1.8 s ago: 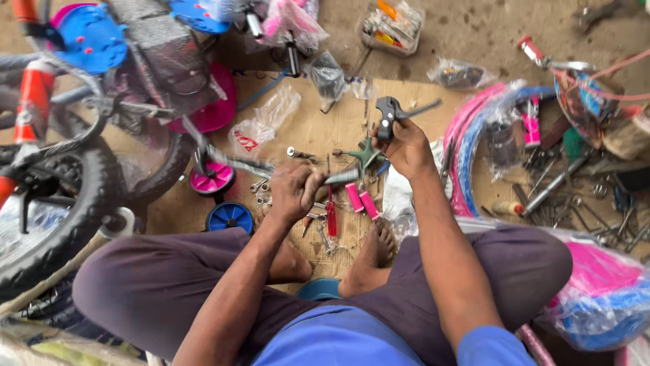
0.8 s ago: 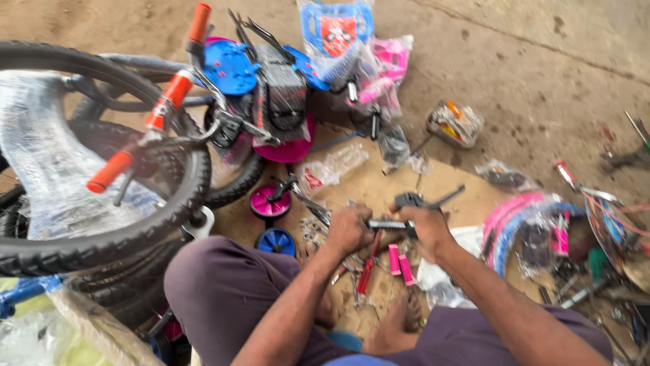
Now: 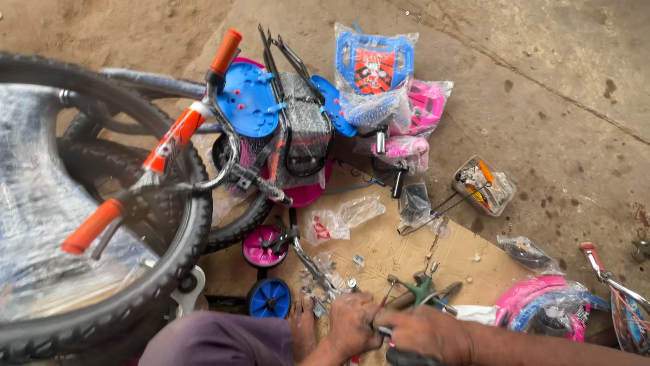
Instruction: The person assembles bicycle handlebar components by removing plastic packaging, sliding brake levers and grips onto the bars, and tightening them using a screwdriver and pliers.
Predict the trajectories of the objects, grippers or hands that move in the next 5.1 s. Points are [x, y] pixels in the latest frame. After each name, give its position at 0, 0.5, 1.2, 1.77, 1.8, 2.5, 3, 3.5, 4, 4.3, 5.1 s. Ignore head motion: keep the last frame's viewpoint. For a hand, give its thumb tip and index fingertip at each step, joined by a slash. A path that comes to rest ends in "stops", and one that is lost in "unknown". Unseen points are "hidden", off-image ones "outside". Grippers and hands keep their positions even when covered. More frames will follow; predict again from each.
chrome handlebar: [327, 284] [328, 288] [324, 289] [334, 301] [334, 304] [342, 291] [338, 289] [333, 290] stops
black brake lever: [411, 357] [419, 305] [415, 280] [409, 299] [409, 300] [389, 315] [407, 289] [429, 291] [426, 290] [421, 286] [412, 289]
blue-handled pliers: [461, 349] [461, 349] [461, 349] [461, 349] [461, 349] [454, 326] [537, 327] outside outside outside outside
left hand: [383, 329]/[374, 320] [382, 314]/[373, 308] [384, 297]/[374, 294] [379, 313]/[370, 306] [379, 313]/[370, 307] [374, 312]/[373, 303] [376, 298]/[365, 299] [382, 306]/[371, 301] stops
right hand: [403, 357]/[405, 343] [403, 318]/[399, 300] [468, 346]/[468, 322] [343, 360]/[341, 356] [343, 360]/[341, 357] [439, 287]/[454, 296] [511, 279]/[515, 280] outside outside outside outside

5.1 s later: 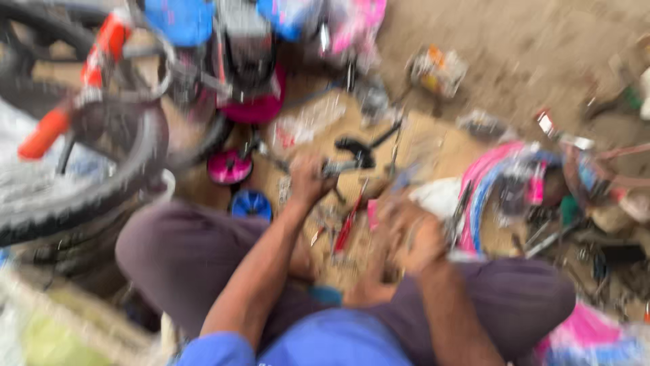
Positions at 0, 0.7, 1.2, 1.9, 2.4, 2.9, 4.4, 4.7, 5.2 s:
chrome handlebar: [291, 168] [291, 163] [291, 191] [269, 171] [273, 173] [277, 171] [375, 190] [376, 192] [389, 192]
black brake lever: [361, 148] [352, 148] [238, 133] [236, 120] [234, 120] [253, 132] [405, 224] [409, 223] [383, 237]
red screwdriver: [346, 225] [346, 225] [352, 216] [321, 191] [311, 181] [336, 174] hidden hidden hidden
left hand: [334, 170]/[325, 165] [331, 165]/[321, 163] [258, 132]/[241, 130] [253, 120]/[234, 120] [252, 120]/[235, 119] [264, 130]/[249, 127] [399, 231]/[409, 208] [397, 232]/[413, 196] [376, 246]/[407, 215]
right hand: [406, 203]/[392, 200] [404, 168]/[399, 176] [337, 228]/[349, 230] [334, 216]/[337, 188] [337, 203]/[323, 187] [361, 192]/[356, 172] [371, 191]/[361, 173] [374, 191]/[364, 176] [397, 185]/[397, 187]

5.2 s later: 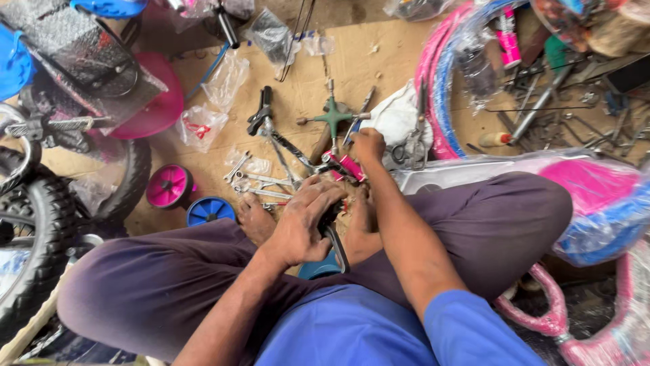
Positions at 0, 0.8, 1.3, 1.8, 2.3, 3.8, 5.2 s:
chrome handlebar: [315, 171] [322, 174] [315, 148] [310, 139] [312, 141] [312, 138] [318, 163]
black brake lever: [330, 222] [383, 191] [384, 157] [392, 160] [388, 166] [372, 158] [354, 189]
blue-handled pliers: [357, 119] [391, 121] [468, 166] [411, 176] [440, 171] [423, 160] hidden
left hand: [329, 232]/[343, 187] [381, 198]/[390, 152] [349, 131]/[360, 125] [339, 117]/[343, 114] [342, 119]/[344, 117] [345, 120]/[345, 115] [353, 208]/[354, 162]
right hand: [351, 132]/[354, 133] [403, 137]/[405, 138] [462, 188]/[469, 163] [416, 177]/[414, 170] [431, 180]/[435, 172] [391, 173]/[400, 170] [348, 182]/[353, 158]

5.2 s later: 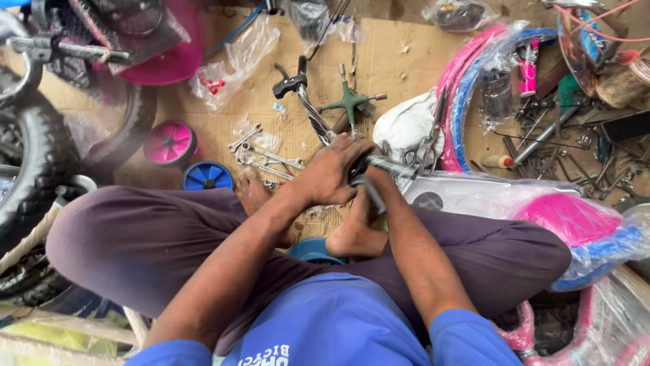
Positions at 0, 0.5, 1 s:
chrome handlebar: [332, 142] [277, 195] [289, 210]
black brake lever: [363, 175] [302, 260] [308, 253]
pair of pink grips: hidden [341, 156] [330, 163]
left hand: [355, 195]/[366, 150] [301, 258]/[306, 226] [328, 177]/[311, 136]
right hand: [347, 175]/[356, 152] [337, 163]/[343, 151] [321, 174]/[323, 155]

